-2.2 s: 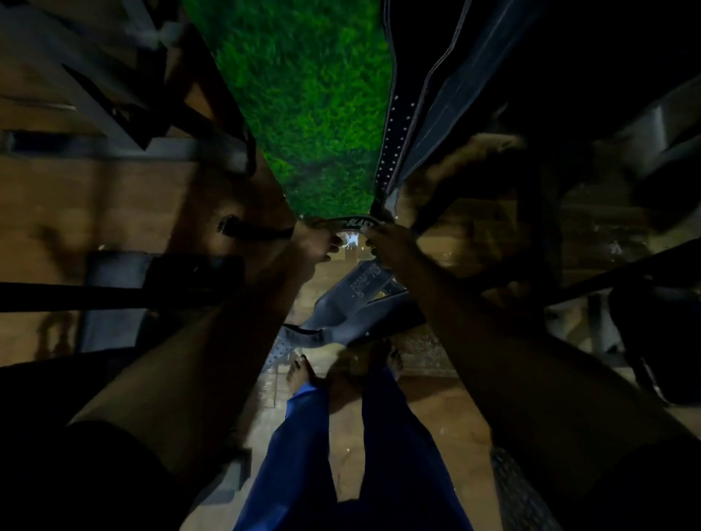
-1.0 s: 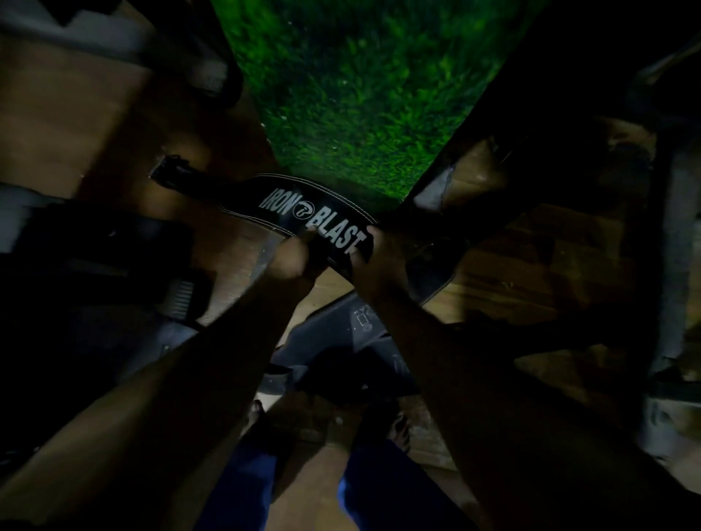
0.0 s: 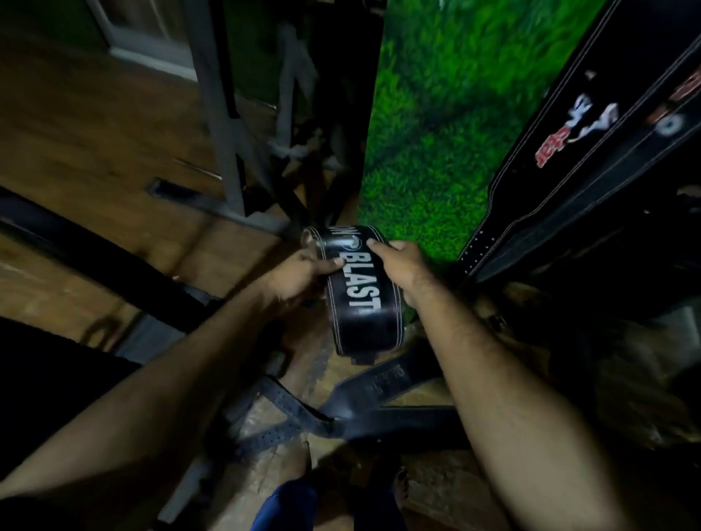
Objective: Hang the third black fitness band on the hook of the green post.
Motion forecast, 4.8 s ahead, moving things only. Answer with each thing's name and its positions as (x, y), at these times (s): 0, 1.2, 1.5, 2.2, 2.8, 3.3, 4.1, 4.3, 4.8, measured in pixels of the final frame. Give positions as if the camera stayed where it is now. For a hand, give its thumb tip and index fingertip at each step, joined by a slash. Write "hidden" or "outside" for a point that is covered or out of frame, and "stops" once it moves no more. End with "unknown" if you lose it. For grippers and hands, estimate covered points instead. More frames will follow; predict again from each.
black Iron Blast weightlifting belt: (356, 268) (450, 335) (536, 365) (432, 273) (331, 284) (287, 313) (607, 377) (642, 403) (503, 393)
left hand: (345, 265)/(353, 261) (549, 84)/(580, 42) outside unknown

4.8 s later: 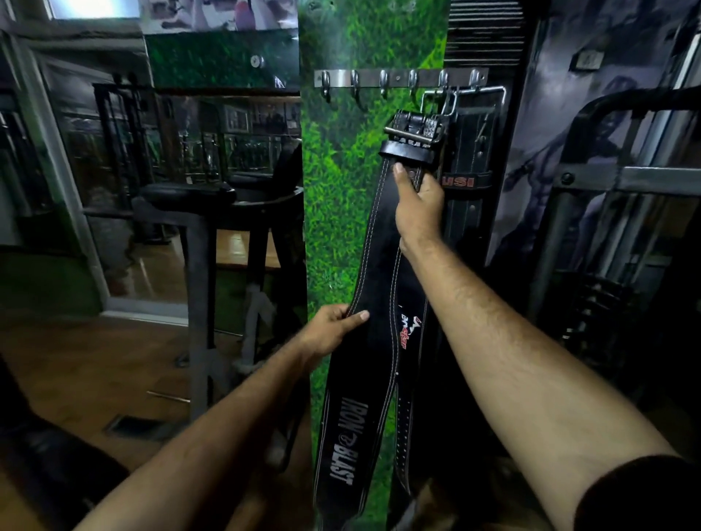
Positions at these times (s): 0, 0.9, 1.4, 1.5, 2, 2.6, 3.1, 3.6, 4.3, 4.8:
black Iron Blast weightlifting belt: (350, 432) (350, 434) (332, 439) (339, 443) (354, 425) (357, 435) (349, 446) (304, 439) (305, 444) (344, 413)
left hand: (367, 320)/(370, 329) (362, 318)/(367, 321) (358, 193)/(363, 205) (351, 188)/(355, 201) (326, 183)/(331, 195) (343, 212)/(347, 222) (344, 227)/(347, 234) (328, 240)/(315, 249) (315, 210)/(321, 185) (355, 190)/(358, 199)
right hand: (396, 169)/(403, 184) (403, 189)/(401, 192) (369, 187)/(373, 207) (370, 229)/(364, 243) (347, 274)/(364, 302) (344, 302)/(373, 318) (380, 252)/(369, 268) (347, 216)/(356, 238) (332, 227)/(333, 206) (363, 203)/(364, 212)

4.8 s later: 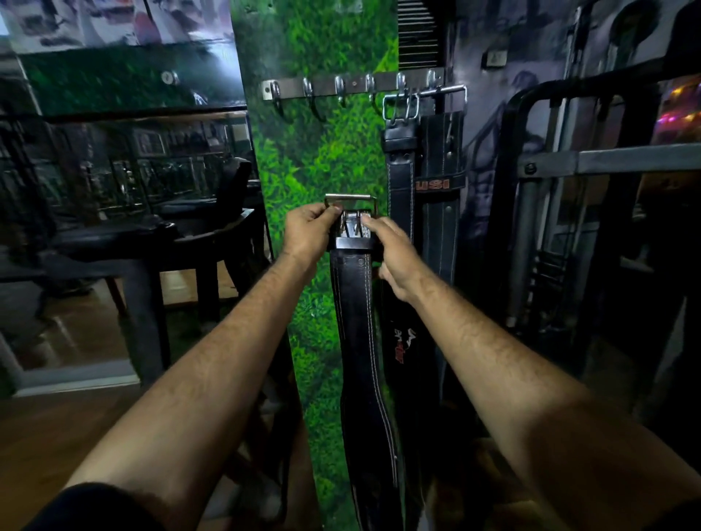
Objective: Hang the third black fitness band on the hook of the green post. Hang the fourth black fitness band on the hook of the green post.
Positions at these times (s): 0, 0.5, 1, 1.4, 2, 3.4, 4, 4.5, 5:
black Iron Blast weightlifting belt: (370, 460) (438, 355) (423, 281) (425, 276) (419, 291) (396, 393) stops
left hand: (338, 209)/(343, 219) (366, 143)/(374, 155) (348, 94)/(353, 115) (354, 118)/(366, 134) (374, 249)/(377, 253) (373, 507)/(365, 512) outside unknown
right hand: (354, 224)/(356, 233) (394, 149)/(383, 165) (384, 100)/(384, 129) (386, 122)/(376, 139) (378, 244)/(386, 267) (406, 489)/(416, 483) outside unknown

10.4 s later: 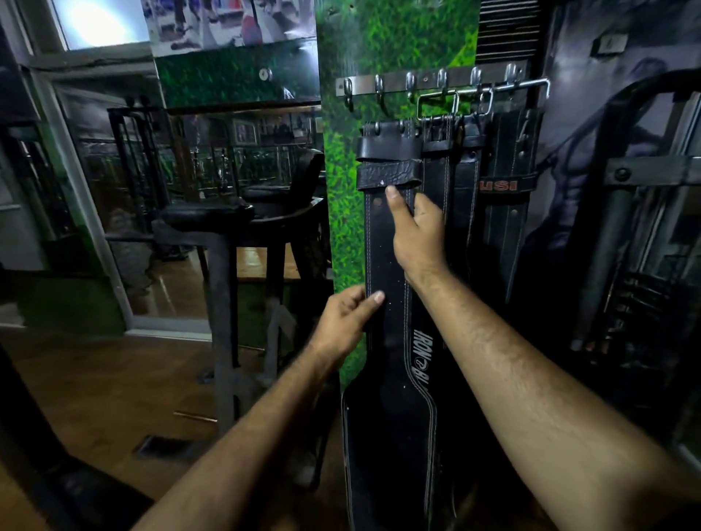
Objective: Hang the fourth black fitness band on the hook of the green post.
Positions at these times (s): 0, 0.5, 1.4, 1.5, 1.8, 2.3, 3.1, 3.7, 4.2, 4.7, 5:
black USI weightlifting belt: (389, 465) (366, 457) (362, 461) (363, 470) (377, 466) (352, 453) (371, 431) (405, 350) (378, 326) (363, 322) (376, 333)
left hand: (381, 301)/(376, 319) (379, 328)/(373, 340) (361, 232)/(364, 254) (356, 233)/(358, 255) (352, 230)/(362, 241) (334, 240)/(332, 258) (352, 170)/(364, 183) (372, 120)/(366, 129) (364, 102)/(370, 110) (365, 108)/(362, 130) (359, 139)/(363, 145)
right hand: (389, 189)/(412, 216) (396, 199)/(396, 218) (362, 364)/(389, 372) (362, 324)/(398, 343) (367, 289)/(376, 317) (334, 349)/(367, 362) (364, 206)/(372, 197) (389, 123)/(409, 136) (387, 105)/(386, 111) (389, 111)/(395, 135) (390, 151)/(392, 156)

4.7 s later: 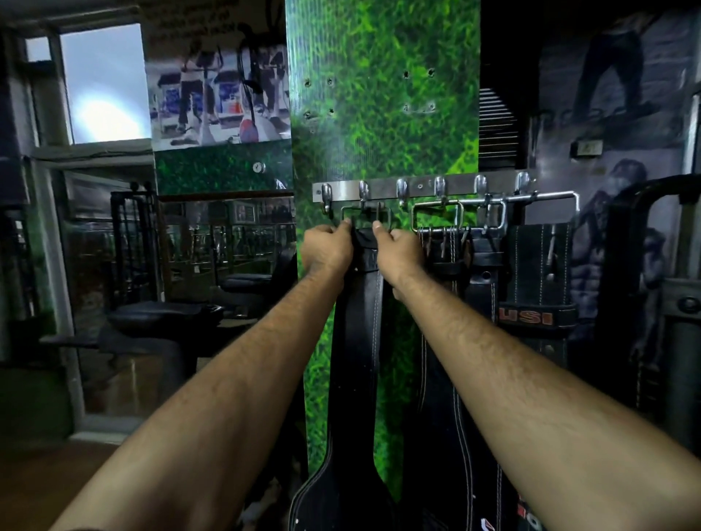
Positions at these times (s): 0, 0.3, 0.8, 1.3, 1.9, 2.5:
black USI weightlifting belt: (345, 498) (365, 518) outside outside outside outside
left hand: (347, 216)/(343, 242) (339, 254)/(345, 258) (370, 384)/(369, 398) (350, 528)/(350, 514) outside outside
right hand: (377, 220)/(385, 250) (379, 270)/(382, 271) (371, 403)/(390, 426) (369, 523)/(376, 511) outside outside

